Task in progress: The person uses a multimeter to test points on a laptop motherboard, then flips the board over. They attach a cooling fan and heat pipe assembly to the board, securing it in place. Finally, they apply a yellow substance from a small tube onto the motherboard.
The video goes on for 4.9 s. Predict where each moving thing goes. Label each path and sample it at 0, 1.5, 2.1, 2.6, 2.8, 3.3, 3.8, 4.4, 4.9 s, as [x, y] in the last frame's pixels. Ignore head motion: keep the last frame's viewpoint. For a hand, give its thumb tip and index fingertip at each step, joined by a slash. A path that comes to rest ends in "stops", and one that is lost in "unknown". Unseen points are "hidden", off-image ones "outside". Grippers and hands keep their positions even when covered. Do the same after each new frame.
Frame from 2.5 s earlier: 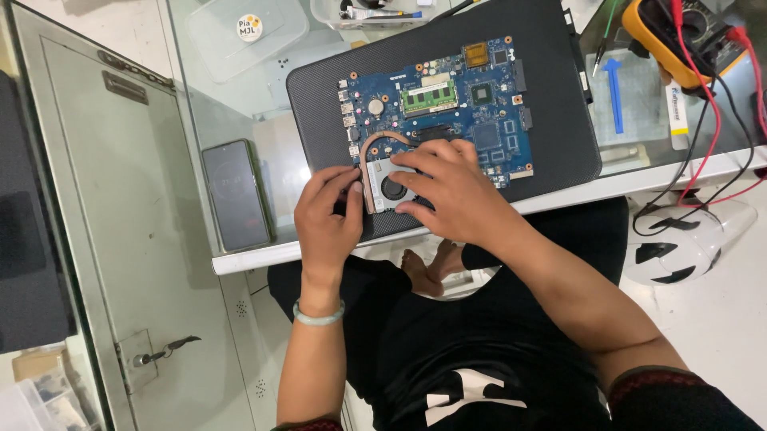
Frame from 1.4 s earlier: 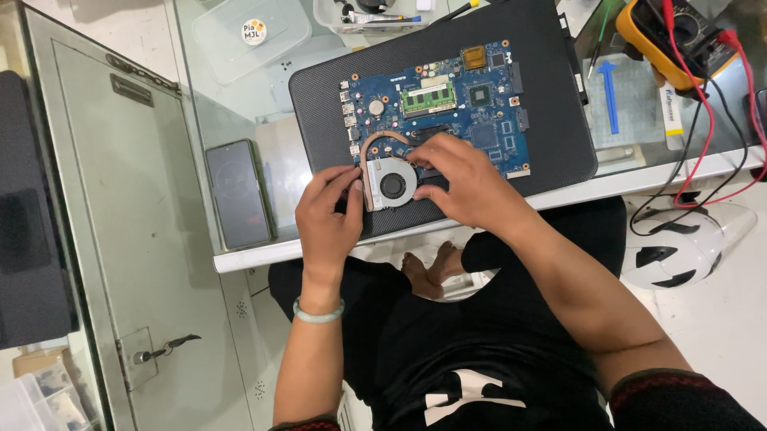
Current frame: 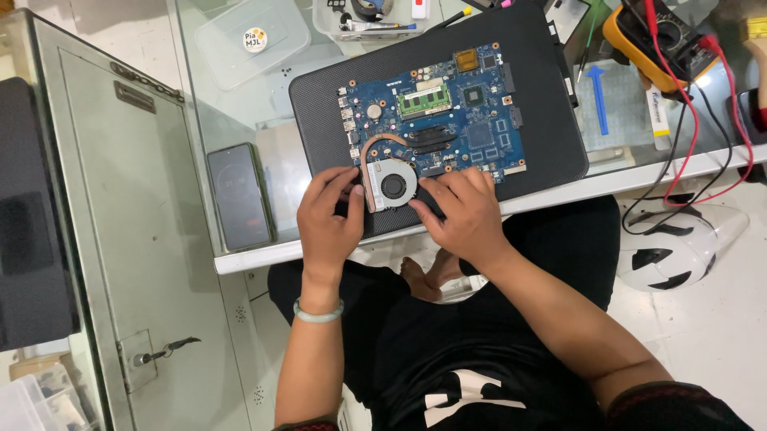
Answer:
left hand: [356, 185]/[357, 171] [360, 189]/[360, 175] [376, 204]/[366, 177] [370, 160]/[364, 142] [363, 120]/[364, 113] [358, 75]/[357, 72] [362, 94]/[370, 75] [352, 89]/[364, 77] [376, 132]/[375, 118]
right hand: [414, 198]/[420, 178] [404, 202]/[403, 178] [408, 202]/[406, 178] [441, 179]/[438, 156] [442, 167]/[442, 144] [442, 161]/[440, 140] [435, 150]/[434, 118] [436, 153]/[435, 125] [437, 148]/[442, 119]

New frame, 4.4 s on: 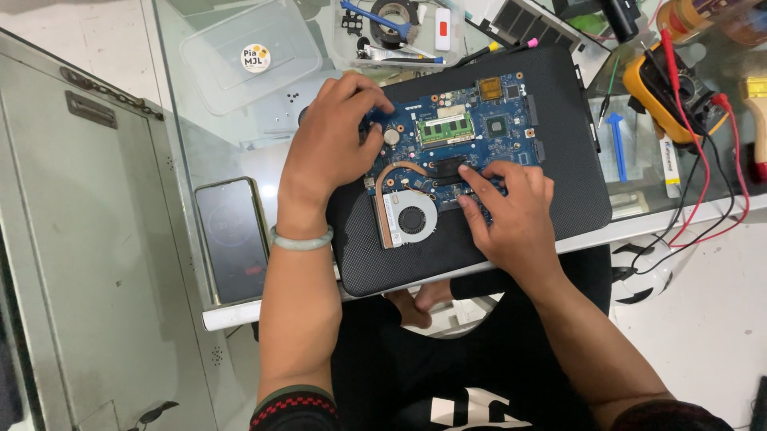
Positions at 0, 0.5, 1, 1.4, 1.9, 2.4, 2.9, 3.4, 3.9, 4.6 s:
copper heat pipe assembly: [394, 165] [405, 165] [411, 166] [405, 167] [409, 163] [404, 90] [354, 45] [335, 3] [332, 8] outside
left hand: [374, 127]/[388, 114] [396, 173]/[396, 158] [396, 170]/[399, 168] [382, 176]/[391, 152] [388, 170]/[401, 155] [387, 117]/[393, 93] [318, 64]/[317, 42] [257, 55]/[257, 34] [281, 70]/[292, 50] [348, 117]/[363, 101]
right hand: [462, 199]/[463, 170] [466, 195]/[472, 164] [469, 193]/[476, 168] [473, 194]/[479, 176] [475, 191]/[480, 174] [494, 210]/[489, 188] [357, 137]/[353, 147] [304, 25]/[298, 59] [320, 36]/[360, 64] [537, 161]/[530, 155]

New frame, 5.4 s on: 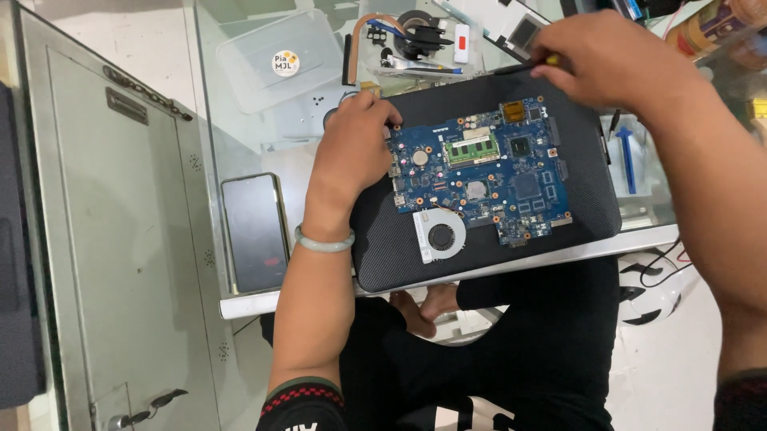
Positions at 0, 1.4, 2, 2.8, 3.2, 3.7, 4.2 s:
black screwdriver with yellow cap: [523, 67] [490, 172] [479, 172] [465, 176] [453, 187] [445, 188] [438, 199]
left hand: [373, 140]/[396, 126] [420, 148]/[433, 140] [420, 151]/[432, 141] [419, 149]/[428, 140] [420, 150]/[428, 143] [419, 151]/[427, 141] [407, 167]/[422, 165]
right hand: [541, 69]/[542, 59] [475, 184]/[457, 182] [467, 187]/[442, 185] [446, 189]/[431, 189] [438, 203]/[428, 205] [431, 204]/[423, 204] [424, 210]/[415, 215]

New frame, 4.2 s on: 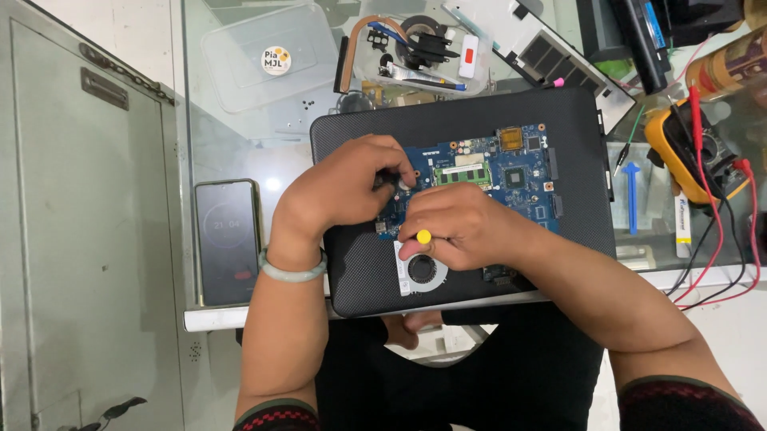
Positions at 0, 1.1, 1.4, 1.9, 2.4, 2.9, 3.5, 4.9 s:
left hand: [394, 187]/[409, 187] [428, 261]/[438, 236] [433, 251]/[437, 237] [430, 254]/[437, 244] [436, 270]/[437, 250] [433, 257]/[430, 237] [425, 248]/[435, 243] [431, 260]/[415, 229]
right hand: [402, 247]/[394, 247] [410, 242]/[418, 242] [396, 253]/[423, 242] [410, 237]/[435, 249] [413, 239]/[429, 252] [392, 252]/[415, 249] [407, 248]/[399, 243] [407, 248]/[399, 237]

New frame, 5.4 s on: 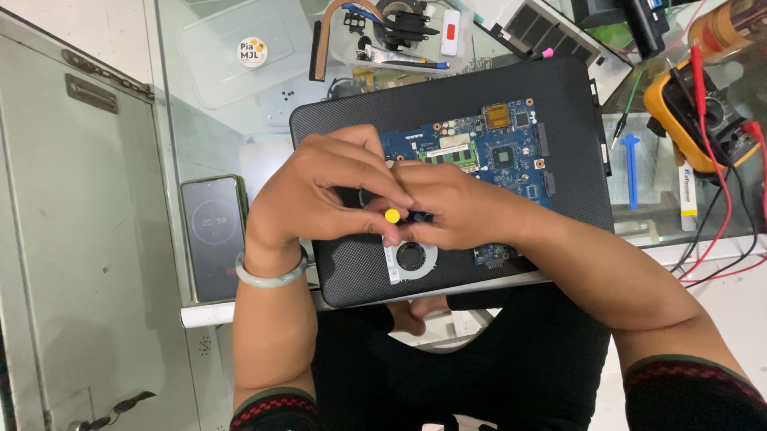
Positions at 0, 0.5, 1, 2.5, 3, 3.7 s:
black screwdriver with yellow cap: [392, 218] [403, 214] [413, 222] [482, 110] [516, 101] [509, 120]
left hand: [407, 233]/[411, 203] [400, 218]/[411, 202] [391, 179]/[395, 174] [408, 122]/[411, 79] [270, 95]/[220, 36] [291, 83]/[269, 30]
right hand: [387, 237]/[376, 218] [394, 229]/[390, 222] [387, 234]/[379, 226] [426, 123]/[422, 108] [450, 99]/[441, 86] [460, 96]/[444, 78]

